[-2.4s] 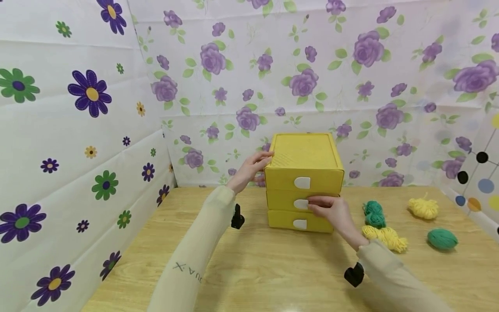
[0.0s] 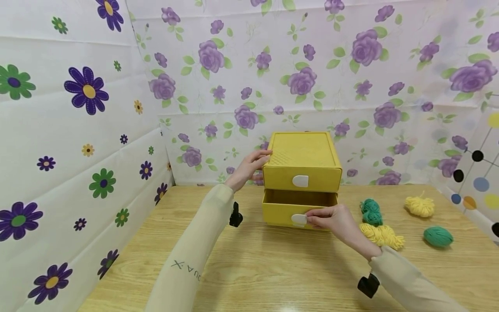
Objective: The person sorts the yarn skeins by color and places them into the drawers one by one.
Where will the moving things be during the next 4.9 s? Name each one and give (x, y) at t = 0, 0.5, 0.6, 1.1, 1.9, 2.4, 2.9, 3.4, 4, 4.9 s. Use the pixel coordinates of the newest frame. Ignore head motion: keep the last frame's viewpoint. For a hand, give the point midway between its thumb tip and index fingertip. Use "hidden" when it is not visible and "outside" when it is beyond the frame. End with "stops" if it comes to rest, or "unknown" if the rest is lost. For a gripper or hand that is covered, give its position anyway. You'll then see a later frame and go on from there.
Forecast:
right hand: (303, 216) (303, 219) (303, 220) (304, 223) (315, 220) (332, 209) (353, 198) (367, 197) (376, 208) (377, 223)

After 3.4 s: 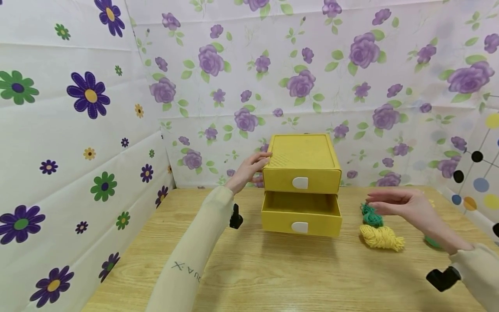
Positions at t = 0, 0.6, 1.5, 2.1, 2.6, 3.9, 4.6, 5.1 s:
long yellow yarn skein: (382, 237) (382, 237) (382, 237) (382, 237) (380, 237) (370, 211) (353, 202) (328, 199)
right hand: (366, 198) (375, 209) (378, 225) (375, 231) (376, 229) (370, 205) (355, 196) (332, 194)

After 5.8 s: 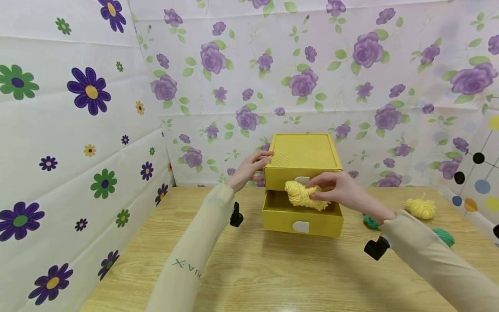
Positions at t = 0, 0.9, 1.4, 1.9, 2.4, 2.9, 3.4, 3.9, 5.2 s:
long yellow yarn skein: (306, 196) (290, 197) (292, 209) stops
right hand: (304, 191) (288, 192) (289, 192) (305, 186) (335, 180) (364, 179) (390, 179) (409, 183) (414, 199)

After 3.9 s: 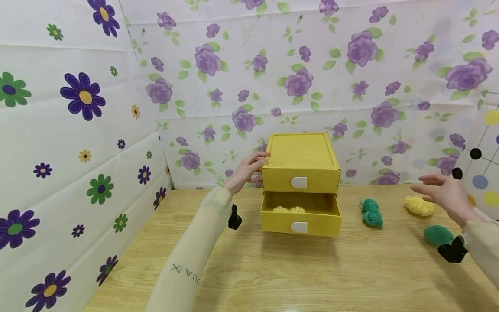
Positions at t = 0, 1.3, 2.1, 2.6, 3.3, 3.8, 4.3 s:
round yellow yarn skein: (419, 205) (419, 205) (416, 204) (413, 202) (402, 197) (389, 195) (375, 198)
right hand: (406, 181) (412, 196) (410, 202) (406, 199) (394, 194) (385, 192) (373, 194)

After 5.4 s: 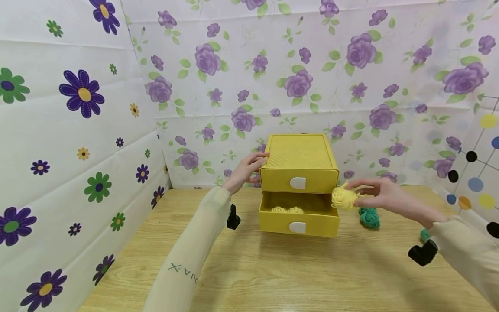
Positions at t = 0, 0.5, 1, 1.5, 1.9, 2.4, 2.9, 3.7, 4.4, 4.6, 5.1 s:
yellow drawer with white handle: (298, 224) (298, 224) (298, 224) (298, 224) (298, 224) (298, 224) (298, 224) (298, 223) (298, 214) (298, 210) (297, 205)
round yellow yarn skein: (345, 198) (323, 201) (316, 201) (314, 205) (314, 205) (314, 205) (314, 205) (314, 205) (314, 205) (314, 205) hidden
right hand: (345, 194) (326, 197) (320, 199) (322, 197) (317, 198) (308, 211) (305, 222) (300, 223) (300, 213) (299, 210) (299, 204)

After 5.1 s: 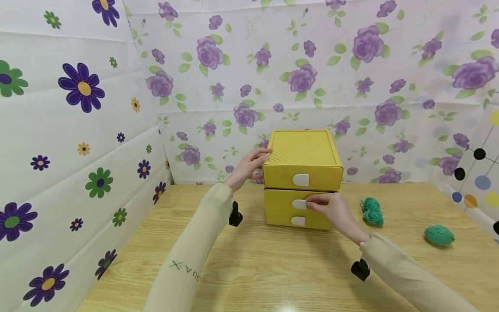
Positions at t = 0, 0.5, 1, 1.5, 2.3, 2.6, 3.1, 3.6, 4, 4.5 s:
yellow drawer with white handle: (299, 219) (299, 219) (299, 219) (299, 219) (299, 218) (299, 218) (299, 222) (298, 229) (299, 234) (299, 239)
right hand: (301, 202) (301, 200) (303, 204) (304, 215) (301, 218) (301, 218) (301, 223) (302, 231) (303, 235) (303, 240)

